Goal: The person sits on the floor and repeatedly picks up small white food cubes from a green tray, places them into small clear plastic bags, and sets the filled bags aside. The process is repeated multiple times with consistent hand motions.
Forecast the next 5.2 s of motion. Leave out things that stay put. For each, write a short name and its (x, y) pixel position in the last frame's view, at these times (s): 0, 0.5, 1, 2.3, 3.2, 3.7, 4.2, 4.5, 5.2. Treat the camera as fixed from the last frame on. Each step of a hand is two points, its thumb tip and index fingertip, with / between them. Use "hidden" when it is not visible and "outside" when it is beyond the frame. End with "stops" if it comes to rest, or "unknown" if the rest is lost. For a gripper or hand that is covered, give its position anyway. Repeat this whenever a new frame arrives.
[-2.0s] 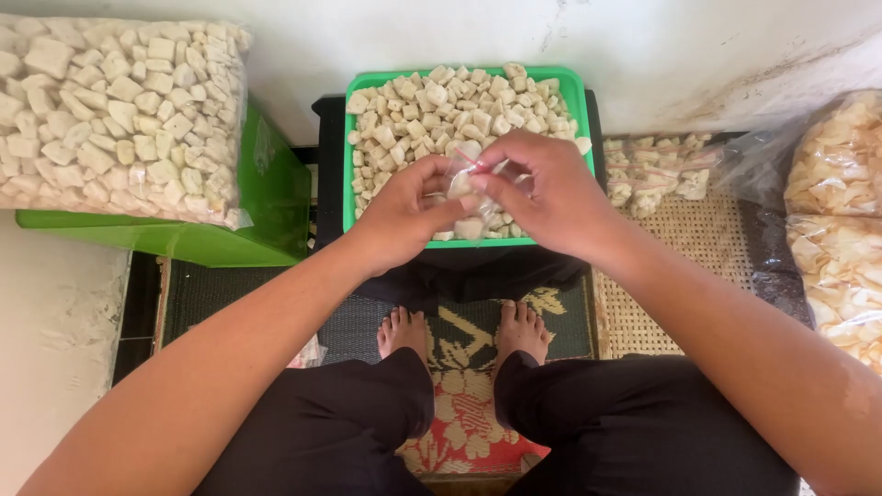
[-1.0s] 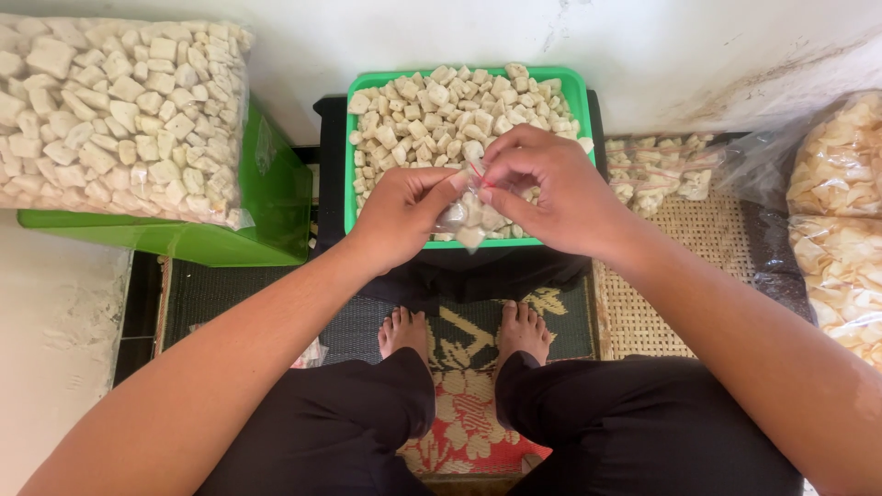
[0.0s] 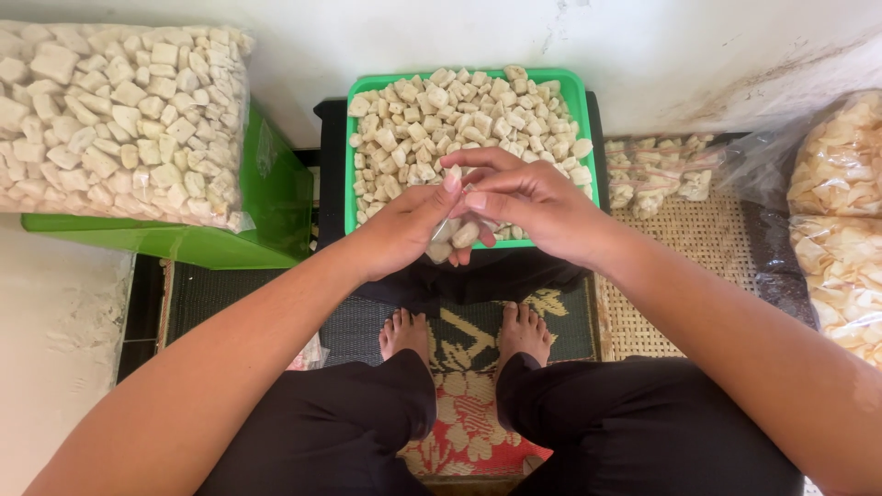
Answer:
small clear zip bag: (453, 229) (440, 210) (428, 204) (441, 217) (438, 204) (436, 203) (444, 214) (448, 213) (439, 229)
left hand: (465, 164)/(486, 234) (436, 154)/(465, 207) (420, 146)/(457, 199) (442, 159)/(466, 212) (425, 141)/(459, 206) (428, 148)/(472, 194) (440, 166)/(477, 206) (442, 168)/(480, 212) (447, 172)/(474, 217)
right hand: (470, 198)/(451, 210) (502, 170)/(495, 172) (477, 195)/(472, 184) (477, 210)/(451, 163) (491, 209)/(488, 202) (486, 220)/(487, 206) (480, 173)/(474, 169) (480, 170)/(476, 168) (455, 211)/(454, 205)

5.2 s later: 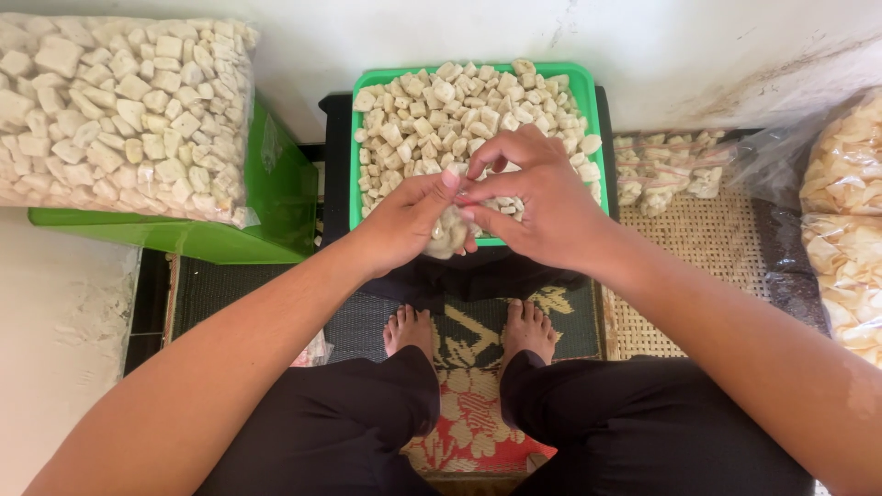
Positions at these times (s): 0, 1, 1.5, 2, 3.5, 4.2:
small clear zip bag: (448, 227) (449, 196) (450, 195) (462, 223) (453, 231) (438, 202)
left hand: (457, 170)/(483, 216) (412, 136)/(477, 187) (424, 136)/(477, 197) (462, 165)/(491, 224) (443, 153)/(491, 213) (396, 132)/(472, 167)
right hand: (464, 209)/(463, 203) (499, 221)/(501, 217) (505, 186)/(498, 180) (492, 204)/(490, 199) (464, 204)/(459, 124) (507, 208)/(505, 198)

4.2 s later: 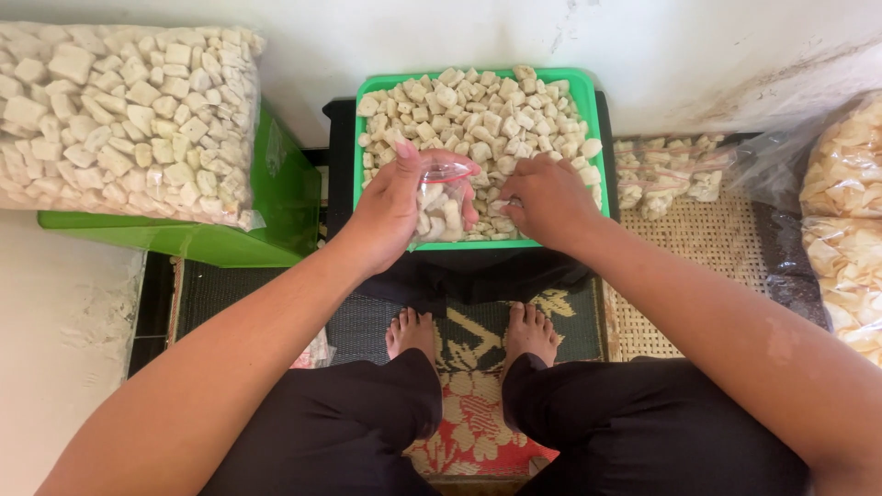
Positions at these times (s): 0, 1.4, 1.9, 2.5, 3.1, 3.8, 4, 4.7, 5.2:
small clear zip bag: (441, 203) (456, 243) (467, 214) (467, 216) (468, 219) (475, 228) (470, 237) (444, 212) (447, 216)
left hand: (400, 134)/(474, 168) (464, 176)/(485, 211) (446, 154)/(493, 208) (458, 163)/(503, 217) (462, 169)/(496, 221) (470, 172)/(501, 222) (468, 178)/(494, 225) (396, 140)/(481, 182) (404, 142)/(482, 190)
right hand: (508, 210)/(507, 200) (480, 237)/(477, 237) (487, 210)/(481, 205) (492, 190)/(479, 196) (481, 206)/(471, 194) (478, 205)/(476, 198) (474, 221)/(472, 219) (517, 204)/(507, 195) (520, 212)/(513, 202)

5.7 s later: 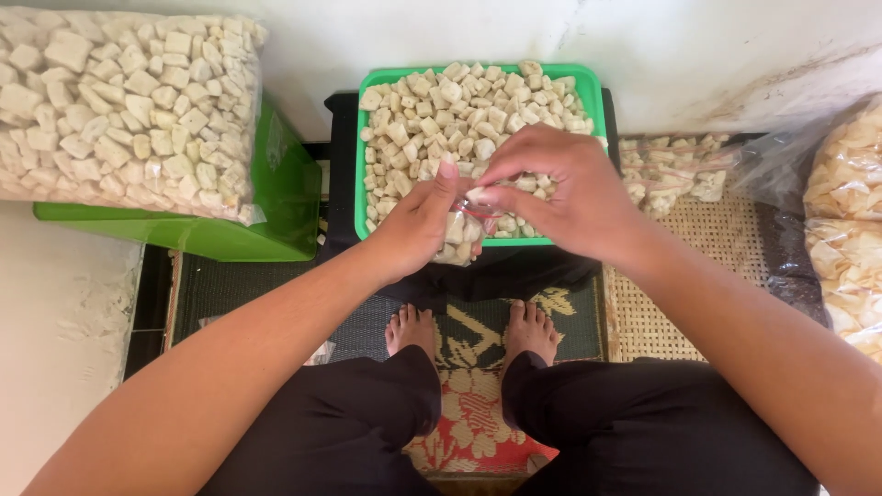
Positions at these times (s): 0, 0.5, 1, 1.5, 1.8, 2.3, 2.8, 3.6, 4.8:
small clear zip bag: (463, 230) (464, 227) (475, 190) (478, 187) (459, 184) (467, 192) (475, 210) (477, 213) (488, 212)
white food cube: hidden hidden hidden hidden hidden (504, 143) (480, 181) (472, 201) hidden
left hand: (445, 161)/(485, 199) (462, 159)/(506, 196) (446, 151)/(502, 195) (440, 143)/(492, 185) (414, 133)/(475, 179) (430, 135)/(485, 194) (457, 156)/(497, 206) (457, 159)/(501, 214) (493, 179)/(487, 176)
right hand: (484, 194)/(476, 186) (480, 206)/(477, 208) (498, 175)/(492, 176) (548, 111)/(518, 133) (514, 211)/(514, 205) (524, 145)/(518, 138) (493, 181)/(489, 177) (500, 173)/(488, 184) (509, 175)/(503, 180)

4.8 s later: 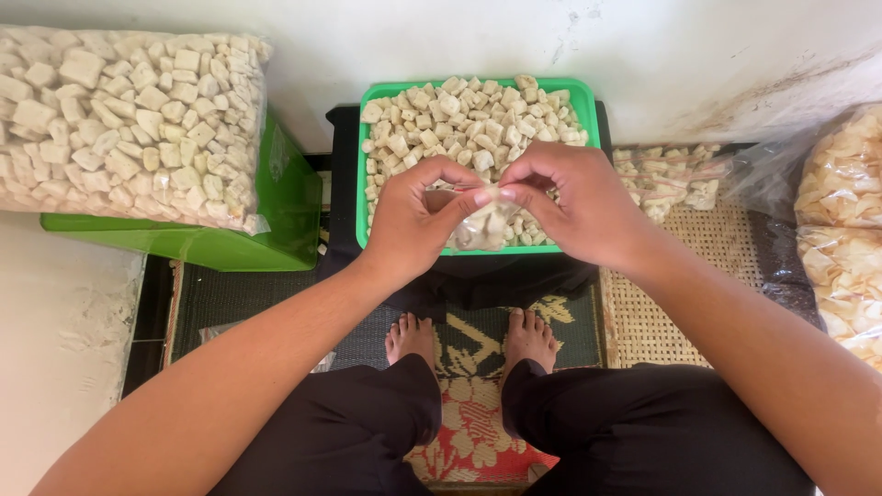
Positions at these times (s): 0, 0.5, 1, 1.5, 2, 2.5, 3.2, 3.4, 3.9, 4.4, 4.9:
small clear zip bag: (485, 220) (494, 230) (495, 219) (525, 231) (554, 226) (702, 160) (713, 199) (707, 190) (712, 190) (712, 190) hidden
left hand: (490, 189)/(484, 186) (484, 196)/(475, 207) (489, 194)/(482, 192) (512, 203)/(515, 204) (526, 209)/(518, 219) (502, 219)/(495, 226) (380, 196)/(391, 224) (356, 173)/(374, 212) (377, 166)/(397, 202) (319, 341)/(365, 375) (293, 456)/(316, 462)
right hand: (505, 185)/(500, 190) (506, 196)/(510, 199) (518, 191)/(515, 195) (530, 201)/(534, 206) (567, 213)/(583, 207) (722, 149)/(726, 150) (717, 214)/(701, 211) (715, 203)/(695, 202) (727, 193)/(739, 177) (537, 435)/(438, 362) outside

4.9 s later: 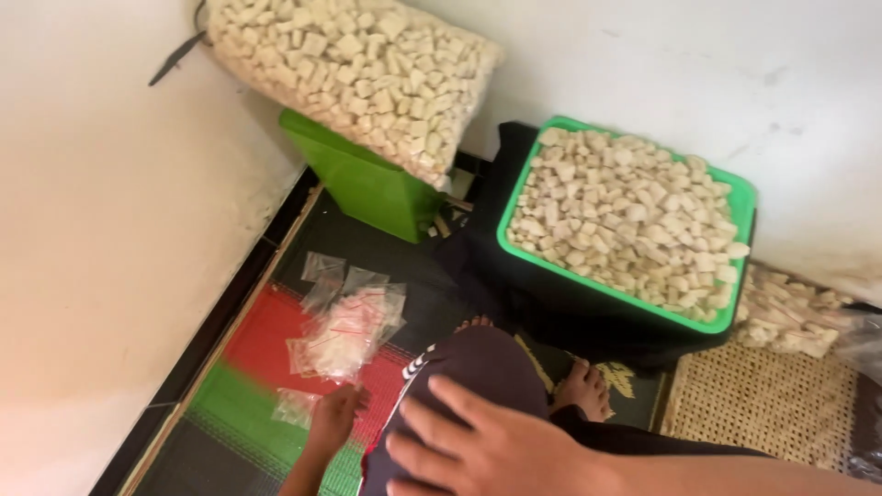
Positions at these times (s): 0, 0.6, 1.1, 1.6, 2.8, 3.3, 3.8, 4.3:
small clear zip bag: hidden hidden hidden hidden hidden (341, 310) (565, 246) (815, 285)
left hand: (358, 385)/(369, 402) (357, 343)/(349, 329) (348, 342)/(339, 342) (346, 340)/(337, 341) (337, 329)/(331, 340) (352, 301)/(341, 314) (606, 248)/(574, 243) (802, 303)/(810, 269)
right hand: outside/(382, 479) outside outside/(375, 494) outside outside outside (657, 272)/(665, 225) (831, 296)/(805, 286)

